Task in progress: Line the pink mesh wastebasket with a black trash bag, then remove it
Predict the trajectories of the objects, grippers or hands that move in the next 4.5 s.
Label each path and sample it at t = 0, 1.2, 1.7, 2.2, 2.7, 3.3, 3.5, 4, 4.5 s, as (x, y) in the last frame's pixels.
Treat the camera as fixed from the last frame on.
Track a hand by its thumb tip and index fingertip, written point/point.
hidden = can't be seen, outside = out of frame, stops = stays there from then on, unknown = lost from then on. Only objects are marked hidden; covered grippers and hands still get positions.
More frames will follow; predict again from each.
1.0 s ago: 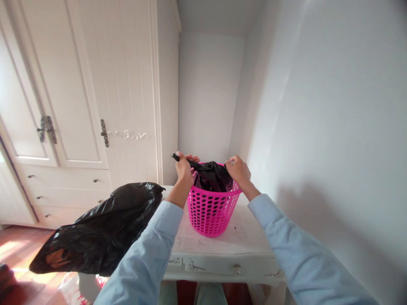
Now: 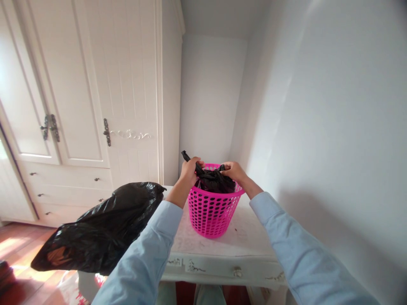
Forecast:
pink mesh wastebasket: (212, 208) (211, 207) (207, 189) (212, 199) (213, 208) (212, 204) (213, 205) stops
knotted black trash bag: (215, 182) (218, 180) (212, 180) (215, 187) (218, 179) (217, 185) (218, 183) (220, 180) (225, 166)
left hand: (200, 159)/(199, 160) (204, 159)/(200, 161) (193, 181)/(194, 178) (190, 186)/(191, 189) (188, 162)/(185, 165) (193, 167)/(191, 171) (196, 166)/(195, 170) (217, 163)/(217, 169) (210, 186)/(209, 177)
right hand: (219, 173)/(222, 172) (244, 154)/(244, 157) (223, 163)/(223, 163) (226, 175)/(224, 175) (233, 155)/(233, 157) (230, 163)/(229, 165) (229, 164)/(230, 166) (215, 159)/(214, 151) (229, 122)/(231, 122)

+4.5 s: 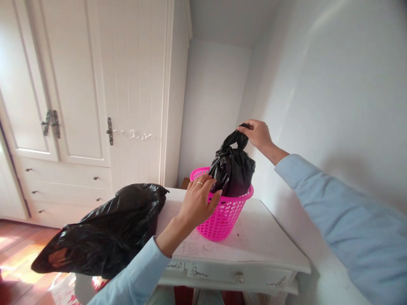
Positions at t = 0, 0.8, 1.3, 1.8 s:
pink mesh wastebasket: (220, 212) (218, 204) (215, 202) (217, 200)
knotted black trash bag: (232, 171) (298, 169) (320, 190) (282, 206)
left hand: (219, 191)/(218, 181) (210, 196)/(216, 193) (212, 195)/(214, 189) (214, 198)/(216, 187)
right hand: (238, 129)/(240, 129) (336, 105)/(340, 106) (314, 122)/(318, 124) (291, 157)/(291, 158)

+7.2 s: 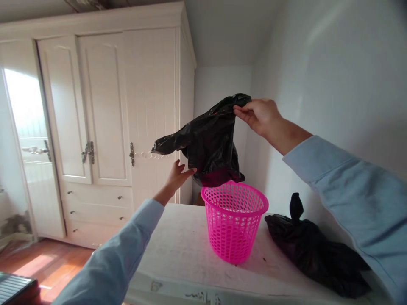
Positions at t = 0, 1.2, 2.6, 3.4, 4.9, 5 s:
open black trash bag: (210, 144) (226, 171) (234, 201) (230, 206) (223, 207) (225, 207)
left hand: (197, 169)/(181, 158) (202, 149)/(204, 150) (208, 222)/(204, 203) (197, 217)/(188, 203) (189, 193)/(187, 189) (192, 195)/(190, 186)
right hand: (239, 110)/(250, 102) (252, 182)/(250, 166) (275, 222)/(270, 196) (283, 218)/(276, 214) (266, 244)/(258, 229) (267, 242)/(260, 227)

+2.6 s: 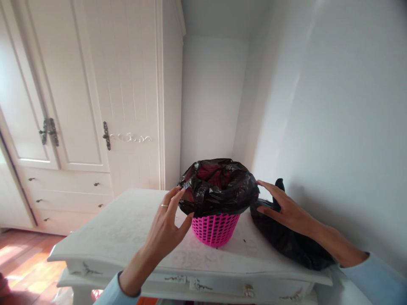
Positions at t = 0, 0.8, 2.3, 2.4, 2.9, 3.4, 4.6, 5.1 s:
pink mesh wastebasket: (216, 223) (216, 223) (216, 223) (216, 223) (208, 240) (195, 218) hidden hidden
open black trash bag: (218, 187) (215, 192) (206, 193) (208, 194) (209, 197) (196, 211) (179, 234) (178, 237)
left hand: (187, 211)/(184, 191) (175, 206)/(166, 191) (168, 179)/(168, 175) (169, 181)/(169, 172) (205, 225)/(212, 221) (188, 253)/(201, 242) unknown
right hand: (259, 208)/(256, 182) (267, 204)/(260, 200) (248, 230)/(241, 216) (249, 227)/(243, 214) (240, 176)/(237, 180) (239, 203)/(240, 207) (222, 184)/(223, 188) (206, 173)/(208, 178)

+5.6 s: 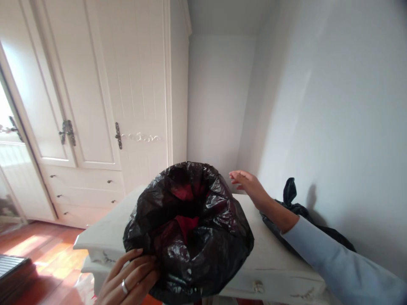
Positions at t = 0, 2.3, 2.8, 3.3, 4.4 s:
pink mesh wastebasket: (189, 233) (224, 239) (217, 230) (212, 227) (214, 228)
open black trash bag: (189, 229) (223, 237) (218, 225) (214, 222) (216, 195)
left hand: (142, 288)/(159, 278) (216, 284)/(222, 296) (210, 273)/(219, 280) (211, 266)/(222, 269) (204, 233)/(197, 213)

